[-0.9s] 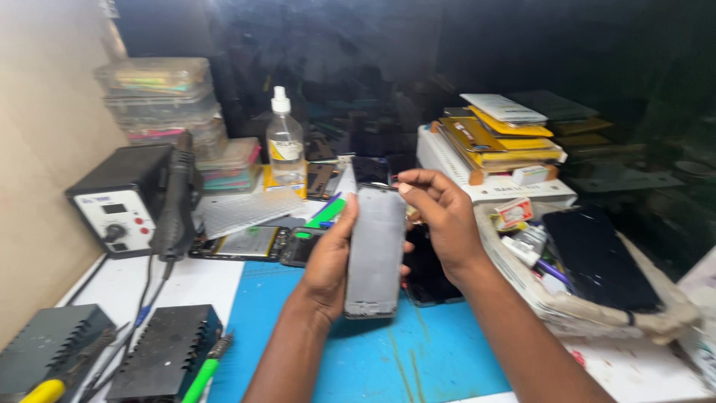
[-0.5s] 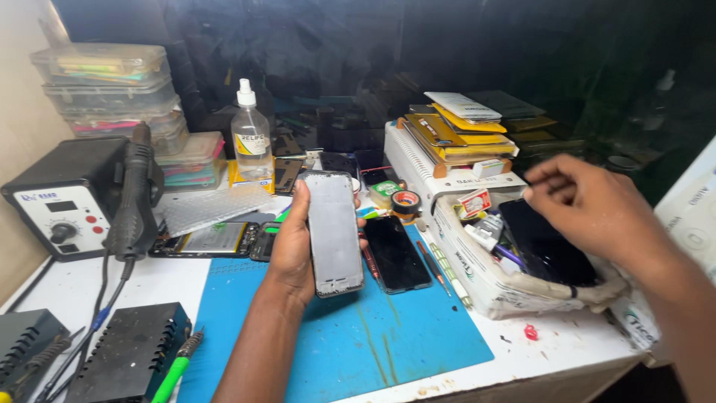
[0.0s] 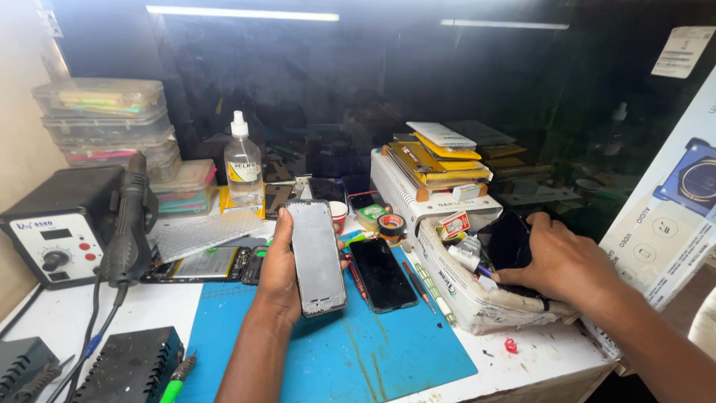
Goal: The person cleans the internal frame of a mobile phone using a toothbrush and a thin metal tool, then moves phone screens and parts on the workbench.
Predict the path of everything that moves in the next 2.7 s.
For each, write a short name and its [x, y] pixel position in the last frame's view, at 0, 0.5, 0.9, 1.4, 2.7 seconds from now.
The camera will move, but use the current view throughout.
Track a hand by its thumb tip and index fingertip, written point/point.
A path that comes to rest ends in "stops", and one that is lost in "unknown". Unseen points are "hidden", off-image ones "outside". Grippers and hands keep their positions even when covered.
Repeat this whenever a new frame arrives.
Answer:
large black glossy screen panel: [515, 251] [533, 208] [523, 211] [517, 212] hidden
right hand: [497, 277]/[538, 222] [547, 208]/[555, 180] [540, 206]/[538, 189] [537, 210]/[524, 206] [493, 284]/[494, 253]

